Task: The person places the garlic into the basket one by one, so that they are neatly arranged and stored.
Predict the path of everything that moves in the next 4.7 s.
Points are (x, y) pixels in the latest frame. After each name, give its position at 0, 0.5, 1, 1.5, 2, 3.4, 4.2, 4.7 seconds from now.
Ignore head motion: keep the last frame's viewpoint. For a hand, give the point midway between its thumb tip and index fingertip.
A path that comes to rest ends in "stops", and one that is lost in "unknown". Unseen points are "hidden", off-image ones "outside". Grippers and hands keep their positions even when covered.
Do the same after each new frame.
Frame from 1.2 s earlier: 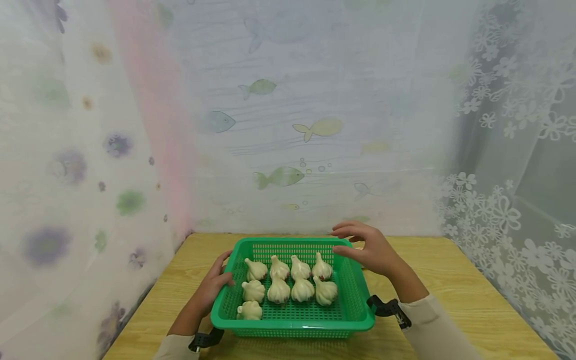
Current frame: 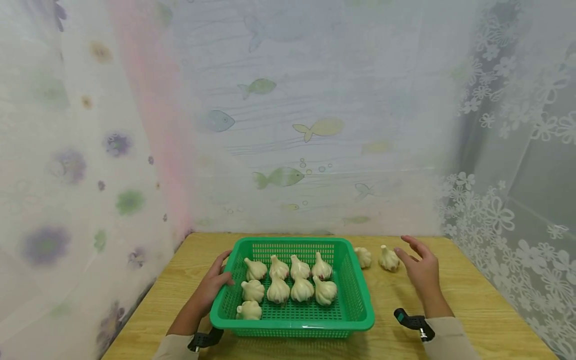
white garlic bulb: (389, 260) (389, 260) (388, 258) (387, 258) (383, 260) (392, 257) (390, 246) (380, 239)
right hand: (396, 241) (393, 253) (389, 257) (387, 260) (386, 258) (391, 256) (388, 249) (380, 241)

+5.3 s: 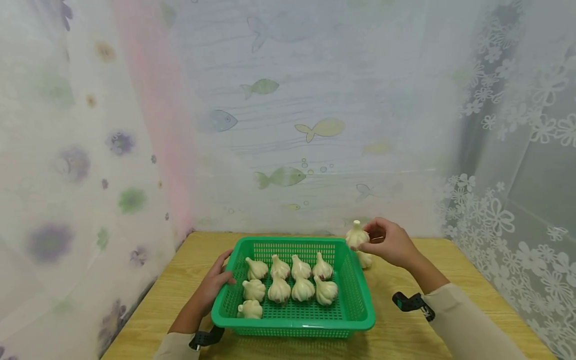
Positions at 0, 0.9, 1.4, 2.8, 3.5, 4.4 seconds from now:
white garlic bulb: (357, 237) (322, 253) (304, 267) (278, 308) (275, 311) (276, 314)
right hand: (358, 238) (322, 252) (307, 264) (278, 305) (275, 309) (276, 313)

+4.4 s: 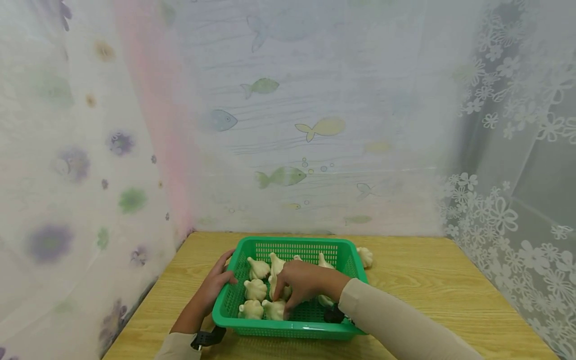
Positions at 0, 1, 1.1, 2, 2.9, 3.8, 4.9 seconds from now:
right hand: (276, 310) (279, 297) (282, 293) (315, 254) (361, 237) (364, 252) (361, 257)

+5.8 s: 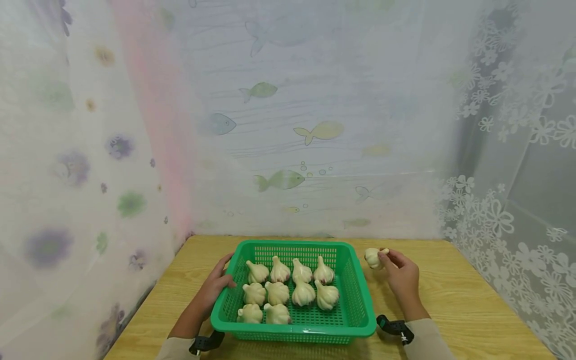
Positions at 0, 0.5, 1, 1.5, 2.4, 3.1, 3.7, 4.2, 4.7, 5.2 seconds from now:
white garlic bulb: (373, 258) (380, 250) (381, 245) (375, 239) (356, 245) (329, 262) (318, 277) (307, 305) (306, 320) (305, 316)
right hand: (378, 251) (385, 242) (385, 237) (379, 230) (357, 236) (324, 259) (314, 276) (304, 300) (301, 316) (302, 308)

